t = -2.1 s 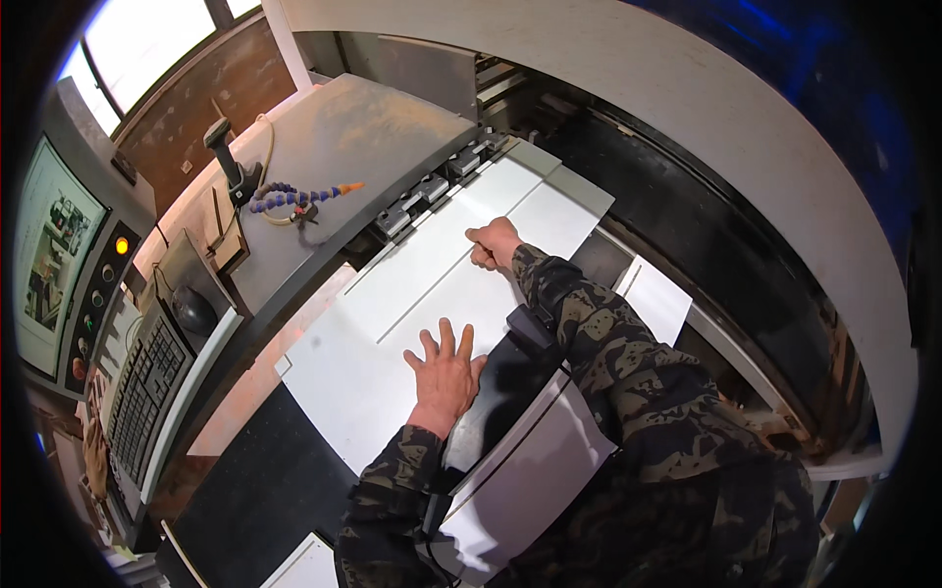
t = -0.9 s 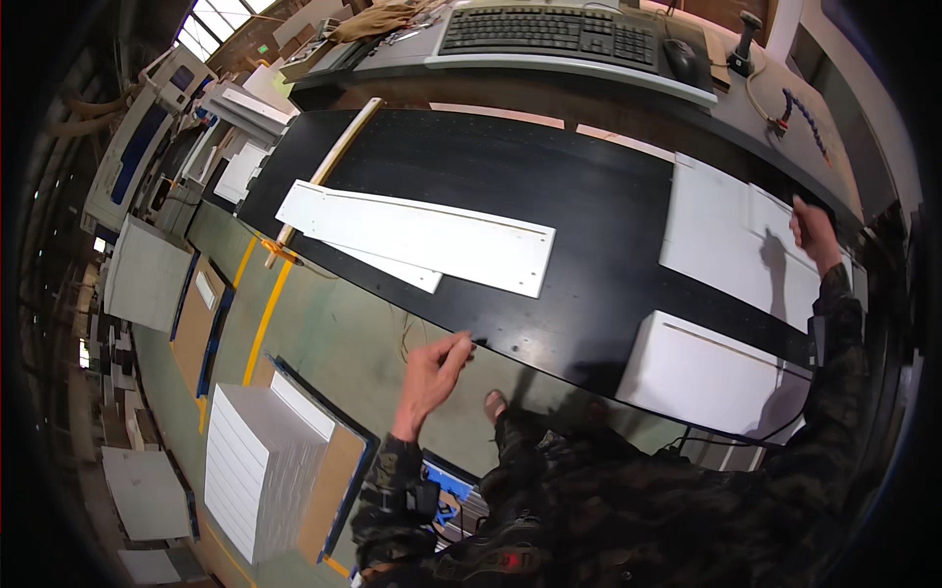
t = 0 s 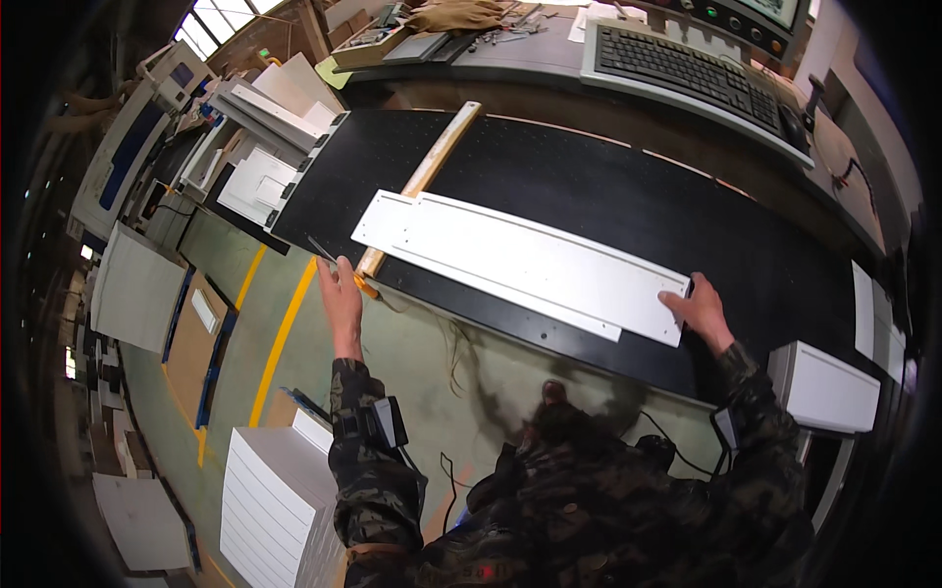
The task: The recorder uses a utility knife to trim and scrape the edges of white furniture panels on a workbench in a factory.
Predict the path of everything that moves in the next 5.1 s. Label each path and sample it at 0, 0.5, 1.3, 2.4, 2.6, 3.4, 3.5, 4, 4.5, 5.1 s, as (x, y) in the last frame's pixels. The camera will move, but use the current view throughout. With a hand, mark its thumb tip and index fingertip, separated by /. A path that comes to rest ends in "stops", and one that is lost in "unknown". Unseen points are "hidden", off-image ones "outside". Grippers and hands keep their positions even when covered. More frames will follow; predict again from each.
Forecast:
orange air blow gun: (361, 284) (371, 285) (401, 294) (613, 318) (640, 328) (607, 389) (557, 385) (401, 310) (675, 423) (693, 487)
white grooved panel with drilled holes: (548, 270) (495, 263) (505, 254) (505, 254) (505, 254) (505, 254) (505, 254) (505, 254) (511, 255) (538, 153)
left hand: (339, 262)/(323, 257) (360, 247)/(367, 251) (456, 292)/(454, 256) unknown
right hand: (663, 296)/(691, 282) (618, 294)/(643, 278) (391, 303)/(407, 270) (597, 326)/(619, 317) (626, 338)/(647, 327) (579, 416)/(604, 381) (545, 400)/(570, 362) (389, 335)/(396, 300) (650, 417)/(660, 392) (686, 479)/(684, 472)

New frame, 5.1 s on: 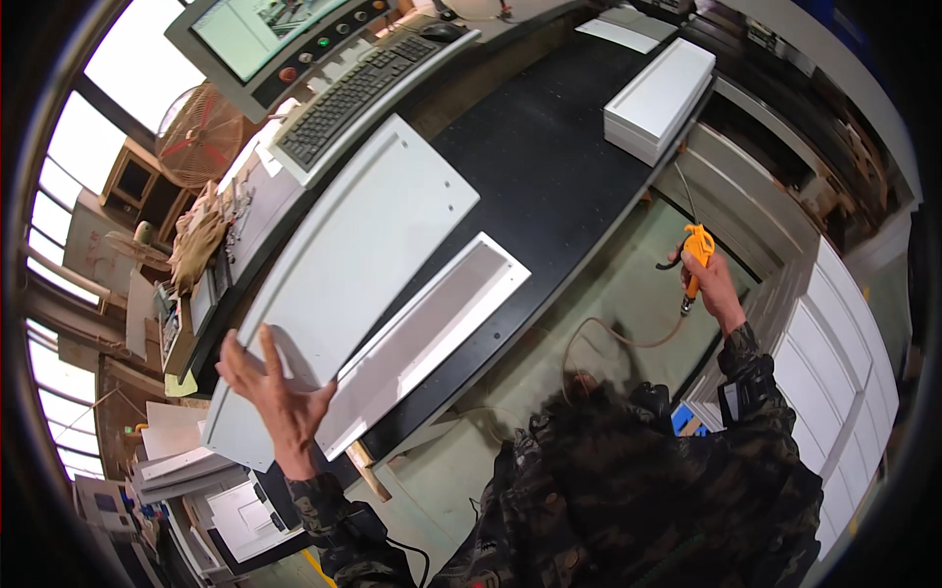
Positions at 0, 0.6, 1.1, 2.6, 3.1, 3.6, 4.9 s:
orange air blow gun: (698, 250) (676, 242) (674, 223) (667, 245) (402, 432) (378, 481) (378, 481)
white grooved panel with drilled holes: (341, 265) (175, 236) (184, 300) (414, 348) (420, 343) stops
long white grooved panel: (665, 87) (665, 87) (665, 87) (665, 87) (665, 87) (665, 87) (665, 115)
left hand: (326, 384)/(265, 326) (218, 406)/(123, 405) (216, 310)/(170, 235) (429, 395)/(396, 335) (447, 487)/(438, 478) (466, 493)/(465, 485) (601, 251)/(596, 249)
right hand: (686, 254)/(681, 255) (664, 248)/(658, 245) (663, 230)/(657, 224) (656, 252)/(651, 246) (411, 458)/(394, 446) (409, 455)/(406, 444) (687, 83)/(696, 92)

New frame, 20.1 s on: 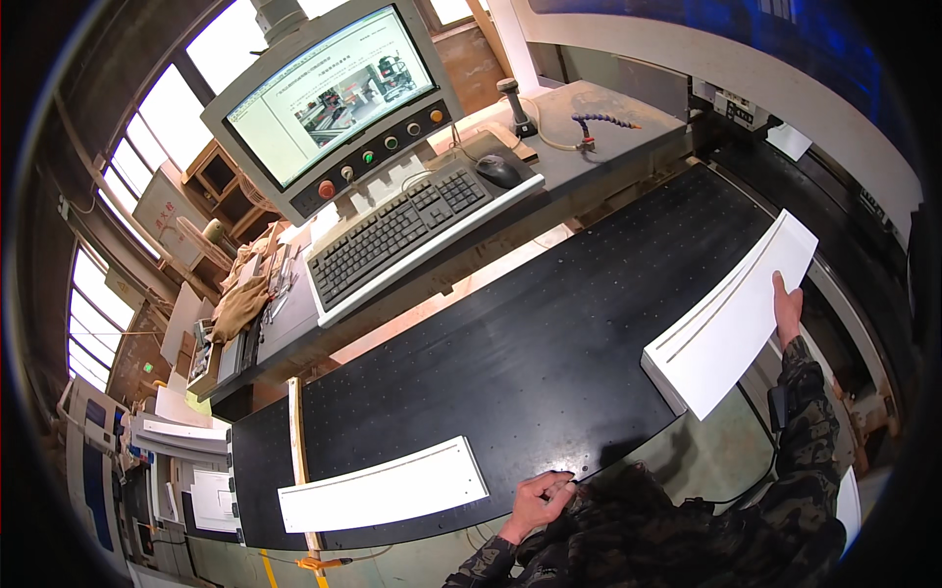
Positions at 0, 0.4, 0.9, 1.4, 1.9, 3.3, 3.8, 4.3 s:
white grooved panel with drilled holes: hidden hidden hidden hidden (728, 153) (648, 196) (584, 259) (461, 434)
long white grooved panel: (739, 315) (739, 315) (739, 315) (738, 315) (736, 314) (744, 321) (742, 341) (740, 331)
left hand: (571, 485)/(570, 476) (571, 485)/(572, 476) (571, 486)/(571, 476) (571, 485)/(570, 477) (568, 485)/(568, 477) (618, 248)/(593, 220) (537, 347)/(508, 295) (362, 537)/(333, 487)

